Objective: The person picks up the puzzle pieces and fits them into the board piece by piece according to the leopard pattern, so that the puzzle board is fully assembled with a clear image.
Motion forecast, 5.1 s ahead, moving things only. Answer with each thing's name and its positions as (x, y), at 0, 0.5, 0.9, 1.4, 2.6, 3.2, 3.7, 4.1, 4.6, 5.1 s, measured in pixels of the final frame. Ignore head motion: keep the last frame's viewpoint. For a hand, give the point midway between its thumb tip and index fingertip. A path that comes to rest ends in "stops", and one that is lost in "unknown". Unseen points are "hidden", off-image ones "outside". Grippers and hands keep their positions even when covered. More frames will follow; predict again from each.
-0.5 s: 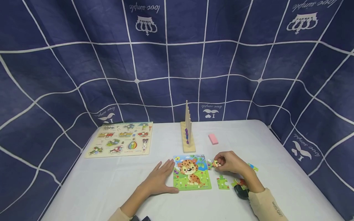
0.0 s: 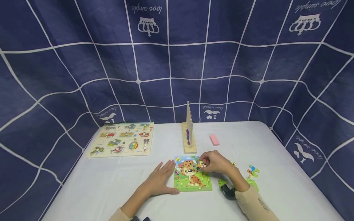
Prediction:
jigsaw piece with purple butterfly and leopard cheek: (200, 165) (185, 169) (182, 171) stops
right hand: (200, 169) (186, 174) (183, 175) (182, 176) (182, 177) (182, 176) (182, 176) (182, 176) (183, 175) (189, 174)

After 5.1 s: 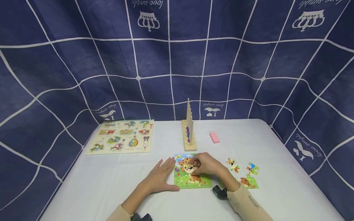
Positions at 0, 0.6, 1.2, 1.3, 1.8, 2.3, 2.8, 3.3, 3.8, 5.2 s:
jigsaw piece with leopard face: (233, 165) (232, 164) (232, 164) (232, 164) (233, 165) (233, 165) (233, 164) (233, 164) (231, 163) (211, 164)
right hand: (190, 172) (208, 171) (227, 168) (229, 168) (233, 170) (232, 170) (232, 170) (232, 169) (230, 168) (210, 167)

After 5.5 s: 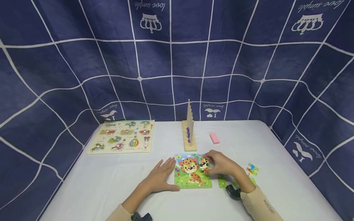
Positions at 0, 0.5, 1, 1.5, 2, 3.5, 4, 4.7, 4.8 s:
jigsaw piece with leopard face: (204, 165) (194, 168) stops
right hand: (203, 168) (193, 171) stops

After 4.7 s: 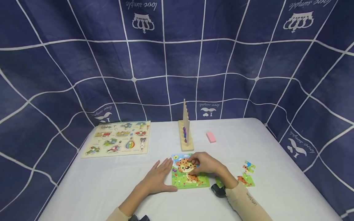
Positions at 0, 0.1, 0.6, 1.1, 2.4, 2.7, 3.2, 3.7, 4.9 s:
right hand: (187, 171) (187, 171) (192, 169) (213, 165) (246, 170) (246, 171) (248, 172) (252, 175) (256, 176)

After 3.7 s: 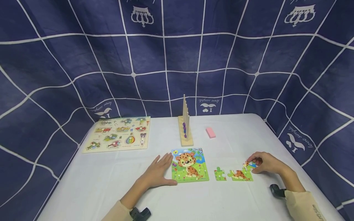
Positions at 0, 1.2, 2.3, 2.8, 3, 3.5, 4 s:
blue and green jigsaw piece with orange patch: (249, 166) (250, 166) (253, 166) (252, 164) (251, 163) (240, 160) (222, 156)
right hand: (250, 170) (254, 171) (255, 171) (255, 170) (254, 169) (242, 163) (224, 160)

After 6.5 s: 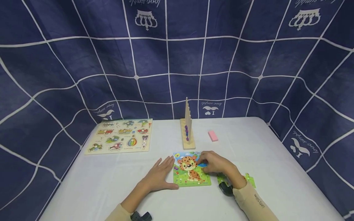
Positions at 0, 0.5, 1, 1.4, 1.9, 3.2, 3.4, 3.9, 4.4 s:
right hand: (199, 170) (199, 170) (198, 171) (201, 167) (206, 163) (221, 182) stops

